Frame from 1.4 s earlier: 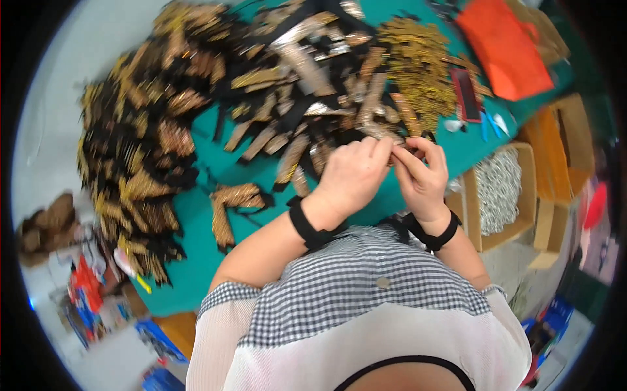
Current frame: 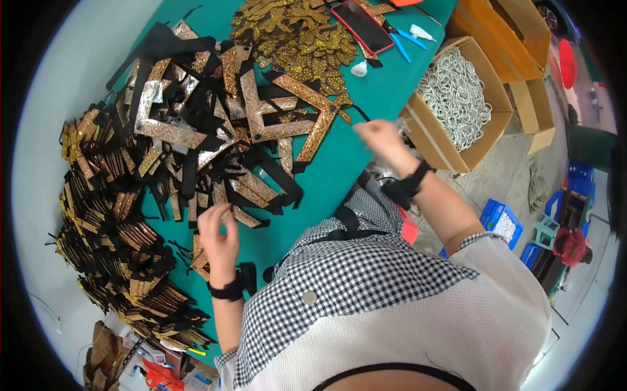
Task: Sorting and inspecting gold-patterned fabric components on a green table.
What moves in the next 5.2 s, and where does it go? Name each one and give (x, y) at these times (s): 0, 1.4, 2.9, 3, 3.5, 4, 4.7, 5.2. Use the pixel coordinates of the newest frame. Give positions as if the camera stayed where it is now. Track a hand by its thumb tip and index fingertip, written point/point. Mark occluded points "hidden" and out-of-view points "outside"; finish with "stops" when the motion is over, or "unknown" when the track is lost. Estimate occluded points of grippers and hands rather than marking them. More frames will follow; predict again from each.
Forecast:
gold V-shaped strap with black ends: (201, 256) (209, 261) (187, 291) (187, 291) (187, 291) hidden hidden hidden
gold V-shaped strap with black ends: (149, 123) (158, 120) (227, 238) (219, 237) (207, 246) (188, 272) (208, 260) (205, 264)
clear plastic film strip: hidden hidden hidden hidden (247, 232) (378, 152) hidden hidden
left hand: (228, 215)/(225, 207) (213, 266)/(195, 271) (206, 249)/(215, 230) (231, 243)/(242, 230) (212, 247)/(218, 228) (194, 278)/(195, 269) (212, 266)/(187, 260) (159, 179)/(140, 175)
right hand: (357, 128)/(360, 134) (189, 129)/(190, 114) (258, 240)/(253, 239) (249, 255)/(245, 254) (266, 247)/(264, 246) (404, 121)/(401, 123) (419, 100)/(421, 96) (368, 64)/(366, 54)

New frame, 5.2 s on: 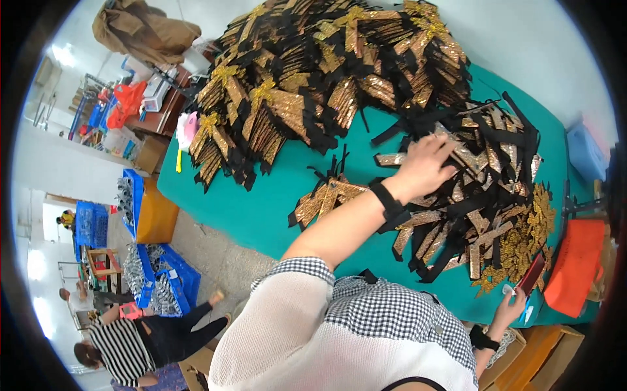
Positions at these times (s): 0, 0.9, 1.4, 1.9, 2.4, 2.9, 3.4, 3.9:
left hand: (453, 168)/(453, 144) (471, 178)/(476, 166) (464, 180)/(466, 168) (364, 151)/(364, 145) (228, 189)/(233, 189) (230, 165)/(236, 172) (228, 161)/(231, 166) (226, 163)/(229, 165)
right hand: (511, 292)/(516, 289) (487, 174)/(491, 171) (489, 177)/(489, 174) (454, 153)/(456, 151) (281, 165)/(286, 161) (264, 173)/(272, 169) (278, 175)/(286, 173) (291, 167)/(300, 162)

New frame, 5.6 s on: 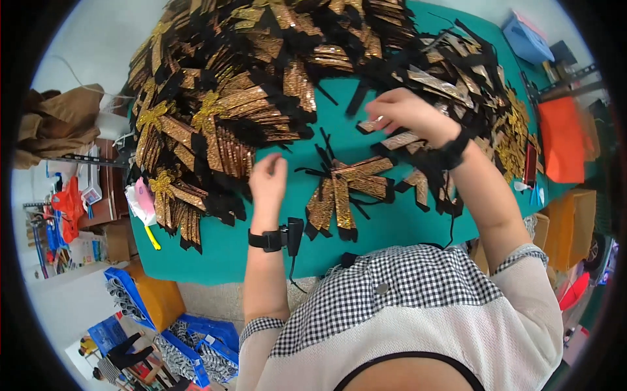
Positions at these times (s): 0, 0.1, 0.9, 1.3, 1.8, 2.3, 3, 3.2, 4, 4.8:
gold V-shaped strap with black ends: hidden hidden hidden hidden (495, 97) (489, 107) (450, 171) (444, 183) (392, 209) (362, 178)
left hand: (283, 158)/(279, 153) (337, 166)/(333, 161) (459, 94)/(453, 82) (473, 97)/(474, 78) (480, 111)/(486, 99) (469, 140)/(470, 143) (435, 179)/(426, 169) (429, 192)/(426, 187) (376, 197)/(385, 202) (321, 199)/(305, 169)
right hand: (364, 109)/(367, 117) (432, 106)/(427, 112) (495, 66)/(495, 67) (477, 61)/(477, 58) (493, 98)/(492, 104) (481, 122)/(479, 105) (448, 143)/(447, 153) (454, 110)/(444, 117) (404, 212)/(400, 208) (504, 219)/(504, 221)

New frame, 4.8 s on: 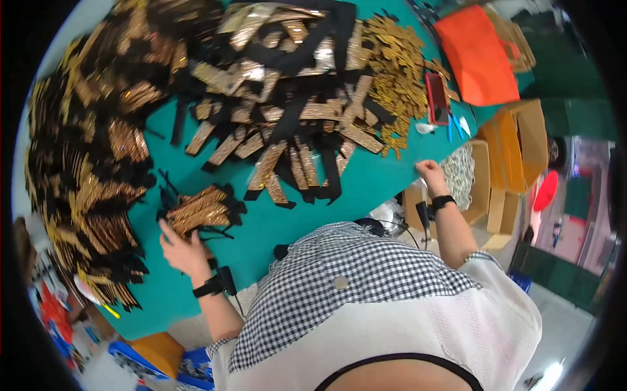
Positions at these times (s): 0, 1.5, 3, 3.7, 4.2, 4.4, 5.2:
gold V-shaped strap with black ends: (189, 219) hidden (166, 242) stops
gold V-shaped strap with black ends: hidden (276, 25) (204, 101) (193, 103) (136, 163) (173, 158) (145, 236)
left hand: (193, 233)/(160, 220) (269, 59)/(265, 27) (183, 121)/(190, 100) (162, 118)/(176, 100) (117, 180)/(132, 164) (171, 165)/(178, 156) (152, 232)/(147, 225)
right hand: (417, 164)/(419, 166) (295, 26)/outside (276, 58)/(273, 40) (245, 140)/(222, 105) (327, 88)/(321, 100) (337, 89)/(325, 87) (319, 126)/(313, 137)

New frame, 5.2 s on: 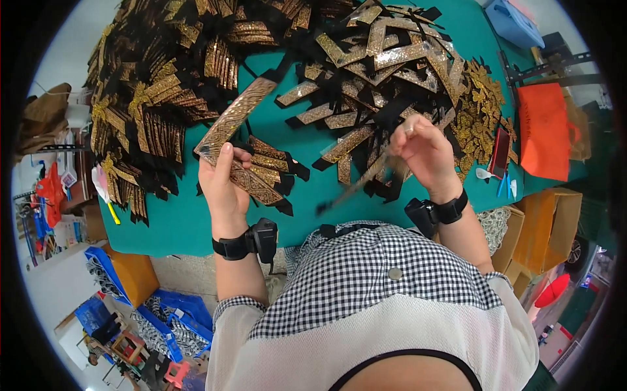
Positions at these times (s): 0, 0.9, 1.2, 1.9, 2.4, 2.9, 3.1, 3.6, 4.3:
gold V-shaped strap with black ends: (218, 145) (276, 157) (316, 186) (207, 212) (212, 178) (157, 173) (233, 163) (362, 159) (410, 158)
clear plastic film strip: hidden hidden hidden (232, 218) (353, 182) (349, 175) (342, 170) hidden hidden
left hand: (228, 144)/(224, 137) (297, 165)/(289, 149) (309, 146)/(327, 140) (217, 216)/(203, 191) (213, 188)/(202, 164) (154, 174)/(164, 174) (240, 170)/(238, 154) (356, 158)/(360, 151) (409, 153)/(406, 151)
right hand: (421, 126)/(413, 133) (374, 94)/(371, 114) (315, 115)/(330, 128) (298, 217)/(306, 217) (393, 147)/(390, 153) (358, 161)/(362, 160) (349, 180)/(354, 153) (396, 182)/(396, 157) (475, 241)/(479, 243)

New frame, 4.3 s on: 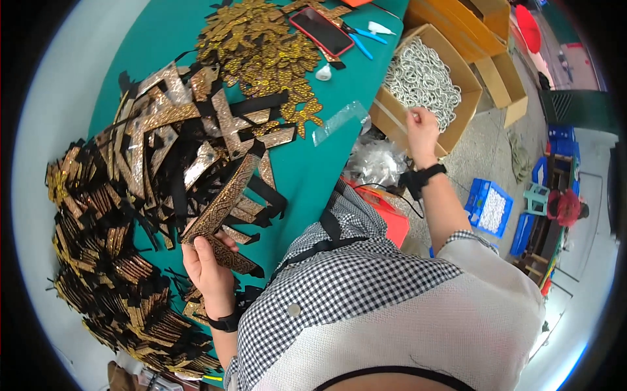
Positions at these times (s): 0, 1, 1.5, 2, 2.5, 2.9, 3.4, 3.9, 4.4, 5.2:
gold V-shaped strap with black ends: (208, 227) (205, 235) (209, 230) (204, 231) (220, 222) (204, 240) (183, 315) (197, 306) (209, 303) (206, 306)
clear plastic film strip: hidden hidden hidden hidden hidden hidden (270, 205) (364, 106) hidden hidden
left hand: (196, 238)/(204, 222) (194, 242)/(206, 231) (195, 238)/(208, 228) (192, 238)/(202, 227) (228, 223)/(223, 207) (195, 243)/(205, 229) (172, 321)/(174, 314) (200, 311)/(191, 316) (215, 307)/(197, 310) (151, 180)/(127, 173)
right hand: (405, 114)/(411, 110) (379, 121)/(383, 109) (375, 129)/(374, 125) (368, 92)/(367, 92) (243, 206)/(228, 193) (237, 255)/(231, 258) (273, 190)/(274, 187) (384, 91)/(388, 94) (384, 86)/(395, 86) (180, 141)/(173, 121)

